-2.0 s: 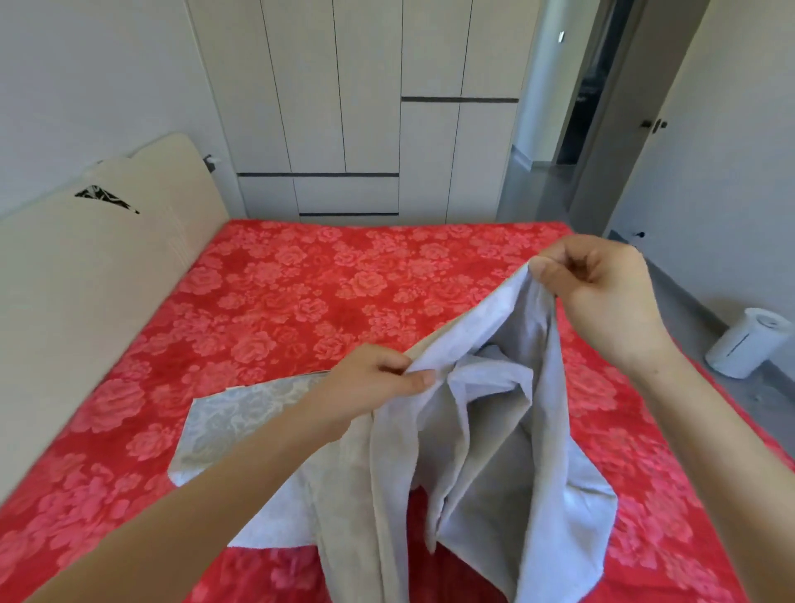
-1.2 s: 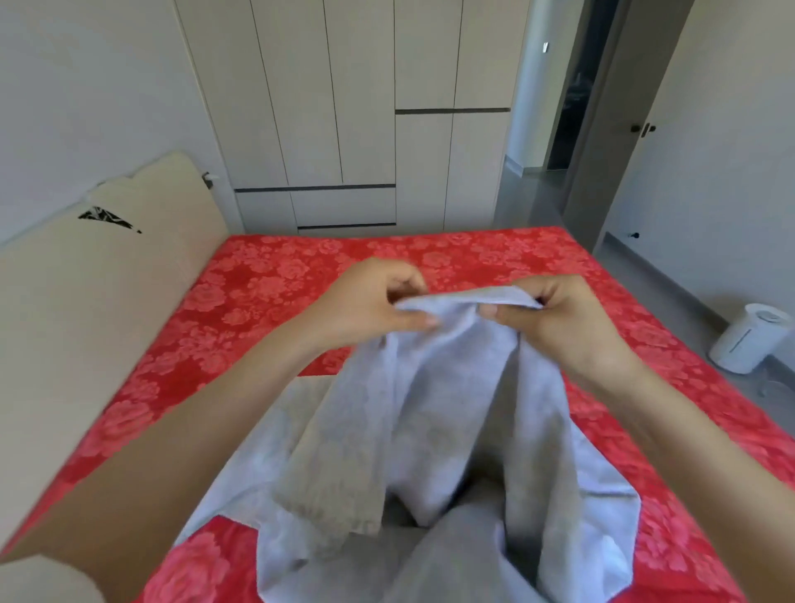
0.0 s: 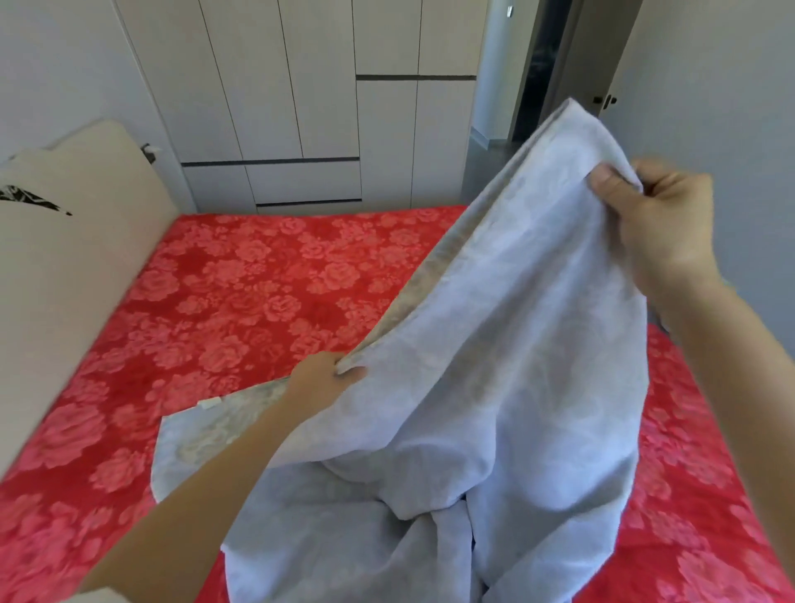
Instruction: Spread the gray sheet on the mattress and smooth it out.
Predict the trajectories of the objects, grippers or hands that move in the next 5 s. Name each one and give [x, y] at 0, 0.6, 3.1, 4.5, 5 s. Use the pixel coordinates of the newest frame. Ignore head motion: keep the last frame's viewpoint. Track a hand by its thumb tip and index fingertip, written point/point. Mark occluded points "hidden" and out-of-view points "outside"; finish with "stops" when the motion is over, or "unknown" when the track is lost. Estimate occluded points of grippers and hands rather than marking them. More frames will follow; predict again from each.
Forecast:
gray patterned bed sheet: [460, 410] [370, 352] [316, 433] [533, 444] [638, 392]
left hand: [366, 366]/[336, 381] [249, 268]/[239, 286] [320, 365]/[324, 363] [710, 461]/[701, 419] [754, 308]/[756, 316]
right hand: [594, 165]/[610, 211] [444, 204]/[449, 217] [366, 577]/[406, 581] [711, 456]/[742, 485] [755, 415]/[787, 438]

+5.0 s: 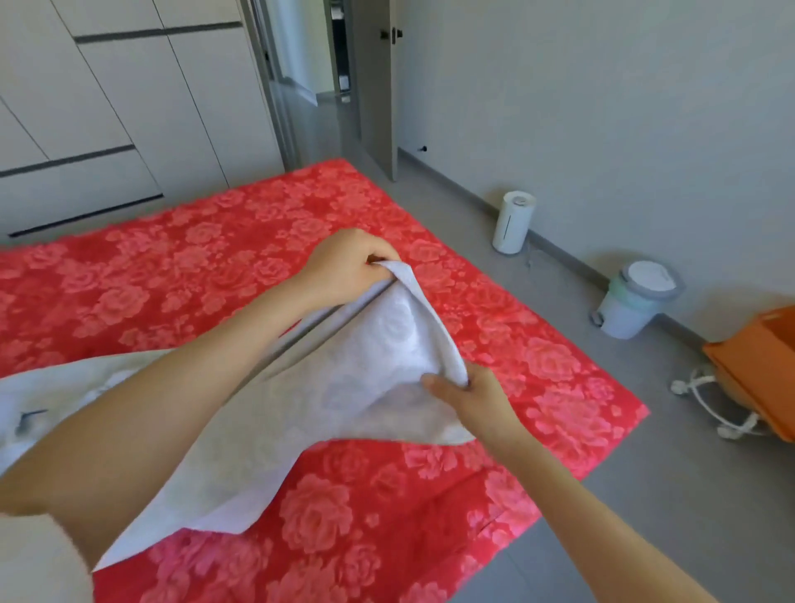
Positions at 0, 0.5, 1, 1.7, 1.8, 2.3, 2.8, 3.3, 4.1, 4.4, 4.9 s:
gray patterned bed sheet: [286, 404] [357, 398] [408, 385] [415, 329] [435, 321] [516, 238] [481, 216] [401, 223] [360, 255] [360, 255] [354, 296]
left hand: [388, 265]/[401, 271] [573, 346]/[529, 334] [551, 324]/[538, 311] [539, 318]/[535, 311] [570, 304]/[571, 292] [650, 188]/[657, 177] [450, 190]/[453, 220] [363, 123]/[358, 132] [456, 235]/[454, 243] [511, 278]/[513, 274] [501, 355]/[507, 359]
right hand: [423, 377]/[446, 394] [566, 268]/[595, 274] [626, 213]/[622, 206] [594, 227]/[591, 232] [586, 213]/[584, 218] [564, 100]/[556, 103] [517, 103]/[526, 100] [443, 115]/[447, 113] [397, 165]/[395, 174] [432, 210]/[428, 218] [464, 276]/[457, 287]

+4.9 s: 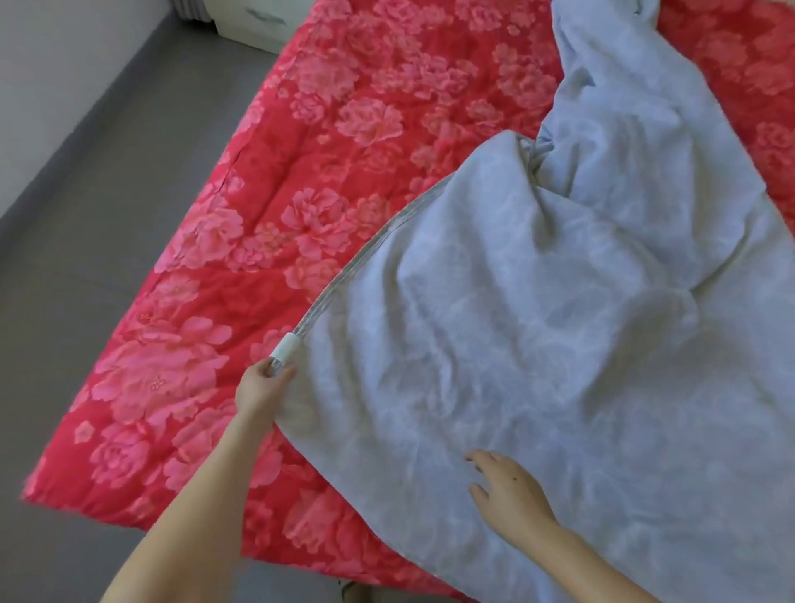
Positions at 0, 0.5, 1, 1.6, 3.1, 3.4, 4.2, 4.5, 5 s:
gray patterned bed sheet: [571, 323] [598, 319] [503, 430] [504, 383] [436, 272] [475, 284] outside outside outside
left hand: [299, 365]/[288, 372] [283, 524]/[285, 571] outside outside [260, 361]/[260, 365] [177, 306]/[192, 313] outside outside outside
right hand: [469, 471]/[460, 441] [410, 397]/[391, 394] [437, 224]/[418, 224] [340, 444]/[330, 429] [280, 354]/[284, 368] [440, 365]/[430, 379] outside unknown

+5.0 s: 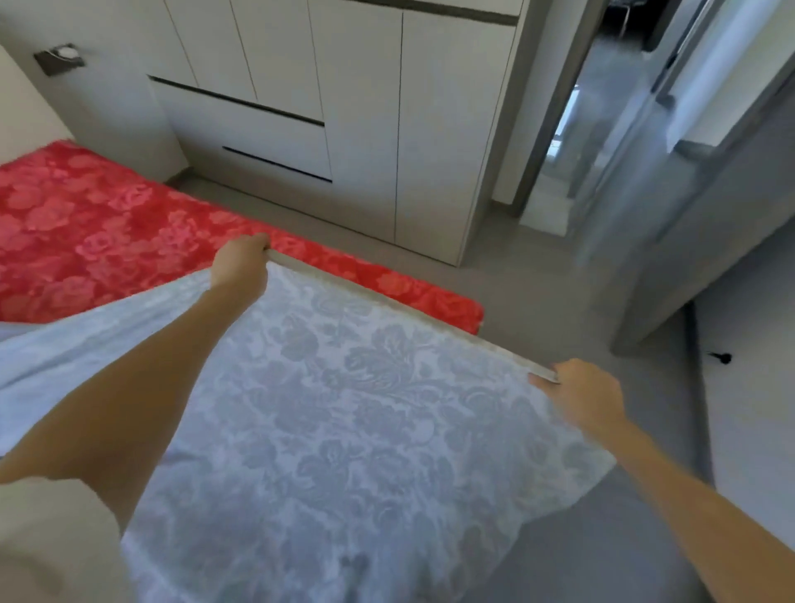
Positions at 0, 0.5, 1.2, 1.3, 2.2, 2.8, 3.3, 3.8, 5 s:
gray patterned bed sheet: [273, 435] [352, 308] [419, 272] [406, 288] [178, 446] stops
left hand: [246, 254]/[262, 255] [353, 166]/[359, 173] [421, 171]/[419, 171] [419, 186]/[416, 178] outside unknown
right hand: [527, 369]/[552, 388] [553, 268]/[571, 283] [557, 224]/[559, 226] [542, 231]/[538, 234] [341, 465]/[352, 477] outside [467, 423]/[511, 413] [598, 195]/[627, 189] [335, 131]/[340, 130]

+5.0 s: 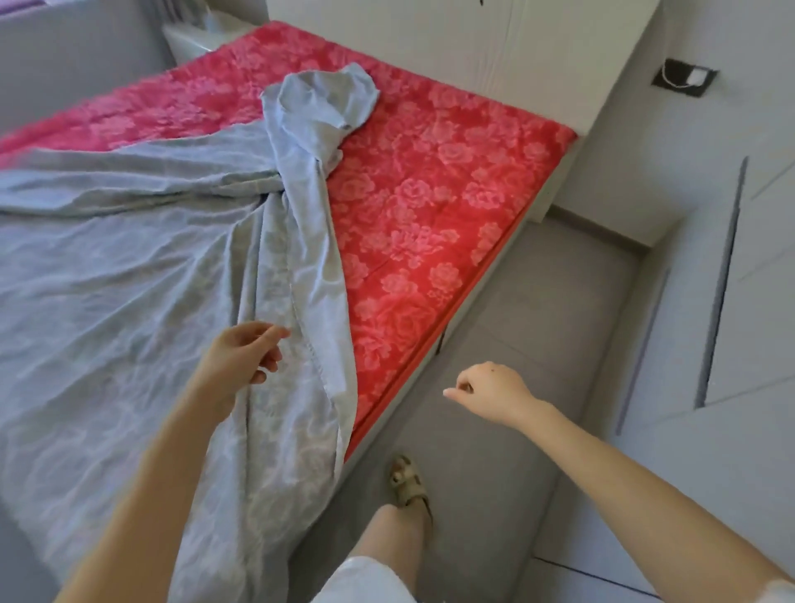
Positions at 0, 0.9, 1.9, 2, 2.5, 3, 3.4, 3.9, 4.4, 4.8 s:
gray patterned bed sheet: [161, 274] [258, 261] [377, 250] [357, 268] [317, 240] [351, 192] [356, 199] [356, 196] [399, 152] [448, 137]
left hand: [284, 327]/[293, 335] [327, 283]/[332, 288] [492, 294]/[488, 290] [479, 313]/[479, 306] [387, 227]/[381, 239] [463, 194]/[460, 200] [399, 188]/[401, 188] [404, 183]/[404, 183] [441, 138]/[439, 139] [516, 152]/[501, 158]
right hand: [445, 385]/[470, 401] [371, 258]/[360, 250] [436, 220]/[420, 224] [446, 230]/[442, 233] [406, 206]/[407, 210] [410, 167]/[407, 166] [493, 175]/[495, 176] [393, 144]/[391, 149] [537, 138]/[543, 146] [543, 137]/[543, 136]

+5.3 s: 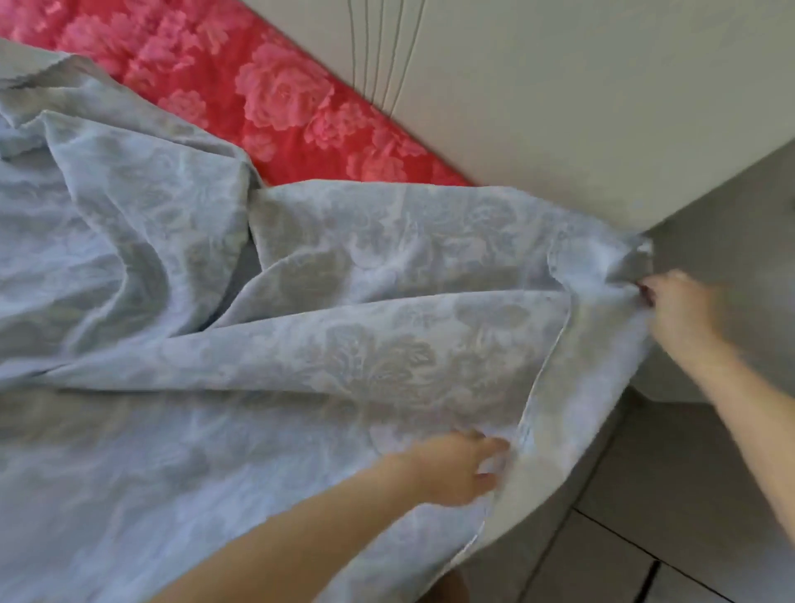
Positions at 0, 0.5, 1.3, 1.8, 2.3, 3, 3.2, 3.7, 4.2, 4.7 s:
gray patterned bed sheet: [261, 348] [289, 324] [103, 236] [30, 100] outside [124, 97] [185, 141] [285, 179] [402, 255] [435, 285]
left hand: [490, 475]/[495, 445] [319, 224]/[323, 223] [166, 215]/[170, 217] unknown
right hand: [656, 296]/[647, 294] [507, 260]/[504, 258] [262, 155]/[289, 167] unknown

